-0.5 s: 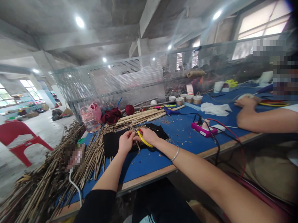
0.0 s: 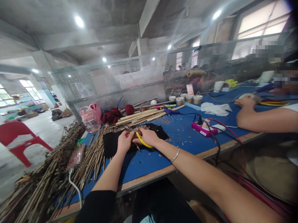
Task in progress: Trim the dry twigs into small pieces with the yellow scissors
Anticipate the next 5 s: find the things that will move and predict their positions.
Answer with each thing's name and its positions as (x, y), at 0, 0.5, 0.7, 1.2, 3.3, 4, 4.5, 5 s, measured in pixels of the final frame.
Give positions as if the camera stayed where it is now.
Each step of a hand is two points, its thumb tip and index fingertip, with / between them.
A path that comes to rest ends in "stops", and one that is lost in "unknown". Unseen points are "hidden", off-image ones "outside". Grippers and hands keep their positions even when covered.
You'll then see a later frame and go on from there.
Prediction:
yellow-handled scissors: (138, 134) (139, 133) (139, 134) (139, 134) (160, 115) (158, 120) (161, 119) (157, 122)
short dry twig: (134, 139) (135, 140) (134, 139) (134, 138) (137, 126) (144, 124) (157, 133) (137, 125)
left hand: (135, 132)/(133, 134) (135, 132)/(136, 132) (135, 133)/(137, 134) (134, 132)/(136, 134) (138, 130)/(137, 134) (146, 129)/(144, 132) (157, 136)/(155, 138) (139, 130)/(138, 133)
right hand: (134, 141)/(140, 133) (134, 140)/(140, 132) (134, 141)/(140, 132) (134, 139)/(140, 132) (155, 118)/(154, 122) (154, 124)/(156, 125) (155, 122)/(158, 124) (155, 126)/(157, 128)

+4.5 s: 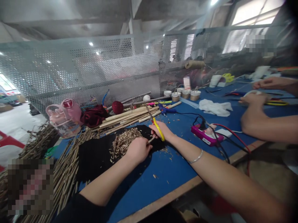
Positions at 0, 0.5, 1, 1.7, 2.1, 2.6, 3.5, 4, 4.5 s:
yellow-handled scissors: (155, 121) (150, 125) (150, 128) (132, 125) (131, 134) (127, 139) stops
short dry twig: (150, 141) (125, 131) (112, 137) (109, 132) (114, 133) (116, 137) (117, 138) (115, 137) (113, 136)
left hand: (150, 146)/(147, 147) (127, 139)/(126, 142) (113, 142)/(115, 144) (108, 130)/(112, 128) (116, 135)/(118, 137) (119, 140)/(122, 135) (116, 141)/(119, 135) (114, 141)/(118, 135) (113, 140)/(118, 138)
right hand: (148, 126)/(151, 128) (147, 130)/(150, 132) (154, 133)/(154, 132) (128, 127)/(132, 127) (124, 143)/(129, 135) (121, 153)/(125, 137) (121, 150)/(127, 136) (122, 148)/(130, 141) (121, 145)/(129, 143)

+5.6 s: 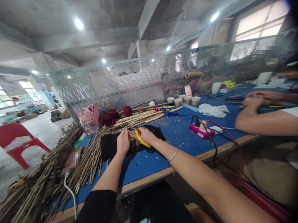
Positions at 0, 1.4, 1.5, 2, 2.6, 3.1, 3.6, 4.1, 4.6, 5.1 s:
left hand: (128, 130)/(130, 134) (128, 129)/(128, 131) (128, 129)/(129, 130) (131, 130)/(133, 128) (130, 130)/(132, 129) (132, 130)/(133, 129) (131, 131)/(130, 129) stops

